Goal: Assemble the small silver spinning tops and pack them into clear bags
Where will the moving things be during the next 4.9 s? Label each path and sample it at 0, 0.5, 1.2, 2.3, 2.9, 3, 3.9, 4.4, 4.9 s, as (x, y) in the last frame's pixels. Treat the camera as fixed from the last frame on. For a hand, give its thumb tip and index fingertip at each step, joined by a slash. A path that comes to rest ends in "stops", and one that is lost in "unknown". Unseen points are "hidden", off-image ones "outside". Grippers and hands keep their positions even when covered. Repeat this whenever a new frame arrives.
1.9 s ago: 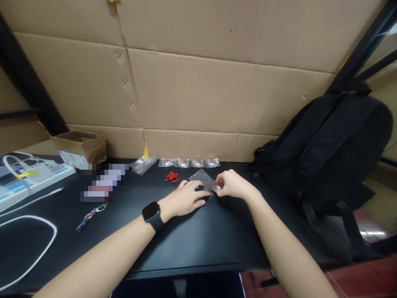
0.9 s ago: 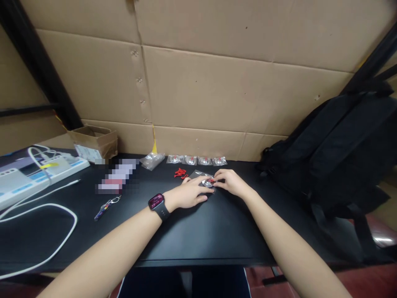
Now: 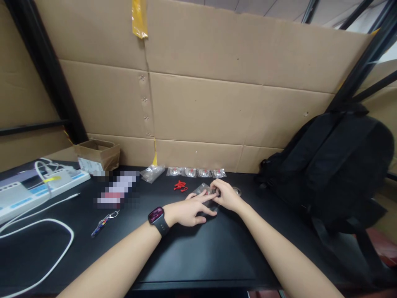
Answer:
pair of silver spinning tops with red stems: (205, 190) (205, 189) (205, 190) (206, 196) (206, 187) (206, 186) (215, 171) (220, 172) (220, 172)
small clear plastic bag: (204, 194) (205, 197) (205, 192) (206, 196) (206, 187) (205, 186) (215, 171) (220, 172) (220, 172)
left hand: (204, 222)/(218, 217) (199, 208)/(203, 195) (198, 193)/(200, 194) (201, 200)/(202, 196) (201, 186)/(200, 195) (201, 186)/(199, 196) (195, 187)/(197, 188) (152, 174)/(153, 166) (155, 172)/(151, 164)
right hand: (214, 196)/(212, 192) (216, 195)/(212, 190) (210, 197)/(208, 193) (212, 202)/(207, 195) (208, 190)/(208, 185) (209, 187)/(209, 183) (213, 173)/(215, 168) (232, 179)/(231, 175) (237, 180)/(236, 176)

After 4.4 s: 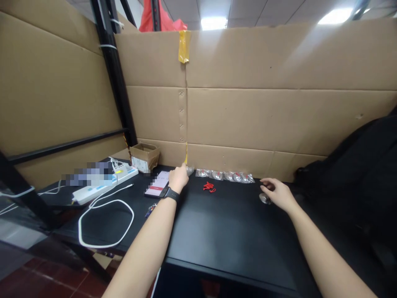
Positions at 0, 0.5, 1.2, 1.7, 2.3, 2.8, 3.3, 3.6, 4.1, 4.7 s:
small clear plastic bag: hidden hidden hidden hidden hidden hidden hidden (187, 171) (185, 154) (242, 195)
left hand: (185, 174)/(186, 167) (187, 173)/(185, 165) (178, 170)/(177, 163) (180, 167)/(184, 165) (184, 167)/(186, 166) (185, 169)/(186, 168) (185, 170)/(186, 168) (184, 170)/(184, 164) (184, 161)/(181, 150) (239, 204)/(244, 184)
right hand: (262, 186)/(261, 182) (268, 187)/(267, 183) (267, 189)/(265, 185) (266, 189)/(265, 185) (267, 189)/(265, 185) (268, 189)/(266, 185) (268, 189)/(266, 185) (268, 189)/(266, 185) (266, 191)/(265, 185) (267, 202)/(262, 191)

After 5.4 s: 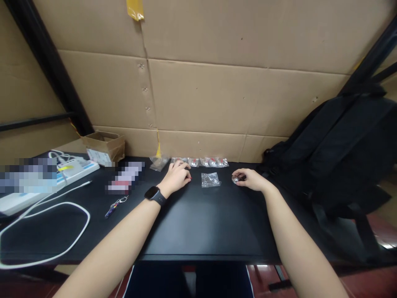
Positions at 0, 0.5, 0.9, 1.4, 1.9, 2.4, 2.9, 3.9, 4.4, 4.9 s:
silver spinning top disc: (236, 179) (237, 178) (216, 168) (210, 173) (207, 174) (208, 173) (207, 175) (210, 179) (210, 176) (206, 190)
small red plastic stem: hidden hidden (204, 171) (206, 174) (207, 174) (207, 174) (208, 175) (210, 175) (215, 172) (207, 188)
left hand: (190, 179)/(189, 180) (195, 172)/(196, 174) (206, 173)/(207, 170) (209, 175)/(208, 176) (207, 174)/(208, 175) (207, 173)/(209, 173) (204, 174)/(206, 174) (209, 178)/(211, 177) (210, 181)/(213, 172) (180, 171)/(181, 171)
right hand: (237, 184)/(233, 176) (238, 182)/(235, 174) (218, 176)/(219, 161) (213, 183)/(213, 164) (209, 183)/(212, 168) (209, 181)/(214, 172) (208, 181)/(210, 173) (213, 177)/(211, 178) (219, 171)/(218, 173) (212, 183)/(210, 185)

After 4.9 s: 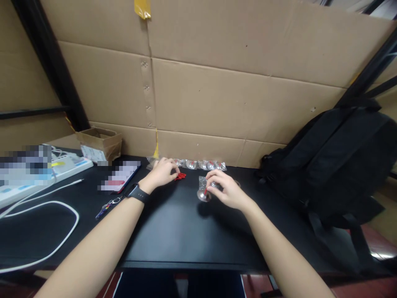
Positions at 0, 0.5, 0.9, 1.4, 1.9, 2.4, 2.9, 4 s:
silver spinning top disc: (203, 195) (194, 214) stops
silver spinning top disc: hidden hidden (235, 184) (235, 184) (218, 175) (210, 179) (208, 178) (211, 183)
small red plastic stem: (205, 192) (195, 212) stops
small red plastic stem: hidden hidden (183, 177) (188, 174) (204, 175) (208, 178) (206, 179) (211, 183)
left hand: (177, 173)/(179, 173) (176, 179)/(175, 180) (179, 179)/(181, 180) (190, 176)/(191, 176) (206, 176)/(205, 177) (208, 178)/(208, 180) (206, 177)/(207, 179) (197, 167)/(198, 172)
right hand: (210, 187)/(209, 190) (215, 188)/(213, 187) (236, 189)/(232, 179) (238, 190)/(235, 183) (220, 185)/(220, 167) (213, 189)/(214, 170) (210, 189)/(212, 173) (215, 185)/(215, 186)

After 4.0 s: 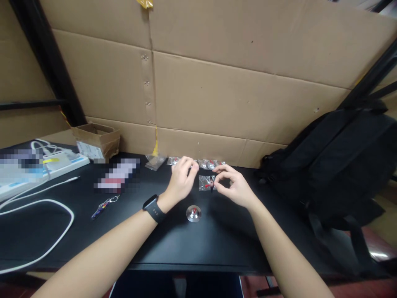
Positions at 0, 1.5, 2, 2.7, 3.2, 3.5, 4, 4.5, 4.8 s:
silver spinning top disc: (194, 214) (198, 194) (200, 179) (207, 170) (208, 174) (207, 176) (208, 177) (220, 173) (222, 185)
silver spinning top disc: (212, 183) (214, 206) (214, 188) (216, 172) (212, 176) (209, 177) (209, 178) (221, 173) (223, 186)
small red plastic stem: (195, 211) (198, 189) (199, 182) (200, 171) (205, 173) (203, 176) (203, 177) (223, 173) (225, 183)
small red plastic stem: (212, 183) (215, 202) (217, 183) (219, 173) (215, 174) (212, 175) hidden hidden hidden
left hand: (198, 166)/(199, 172) (199, 191)/(197, 193) (199, 177)/(200, 179) (202, 170)/(202, 172) (205, 173)/(205, 175) (204, 175)/(205, 177) (203, 177)/(204, 178) (202, 188)/(208, 192) (207, 198)/(214, 195)
right hand: (216, 185)/(216, 186) (216, 203)/(214, 206) (218, 185)/(217, 188) (220, 172)/(220, 175) (215, 172)/(215, 175) (212, 175)/(211, 176) (209, 186)/(206, 170) (219, 183)/(217, 170) (223, 192)/(221, 185)

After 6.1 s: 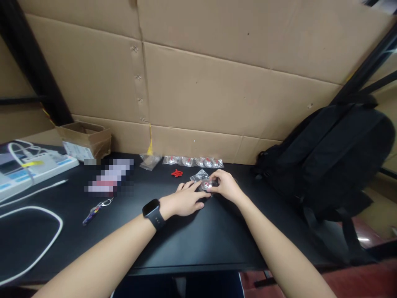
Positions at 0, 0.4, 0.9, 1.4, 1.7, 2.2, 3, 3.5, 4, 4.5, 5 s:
small clear plastic bag: (202, 180) (206, 187) (205, 188) (203, 179) (204, 181) (202, 184) (202, 179) (202, 176) (199, 160) (192, 162) (192, 163)
silver spinning top disc: (207, 185) (204, 181) (204, 180) (202, 179) (204, 181) (202, 184) (203, 178) (203, 176) (199, 160) (192, 162) (192, 163)
silver spinning top disc: (208, 185) (204, 181) (204, 181) (203, 179) (204, 181) (203, 185) (203, 179) (204, 176) (200, 160) (192, 162) (193, 163)
left hand: (203, 205)/(211, 196) (199, 209)/(211, 201) (197, 193)/(200, 185) (194, 178)/(193, 185) (196, 177)/(194, 185) (193, 179)/(195, 178) (199, 180)/(200, 182) (197, 178)/(198, 169) (180, 168)/(182, 158) (171, 159)/(173, 150) (150, 155)/(147, 151)
right hand: (208, 189)/(211, 183) (208, 184)/(211, 179) (216, 186)/(211, 181) (212, 182)/(211, 185) (216, 182)/(211, 178) (208, 189)/(200, 183) (206, 182)/(204, 179) (205, 182)/(207, 177) (201, 164)/(203, 162) (197, 166)/(199, 155) (221, 173)/(219, 169)

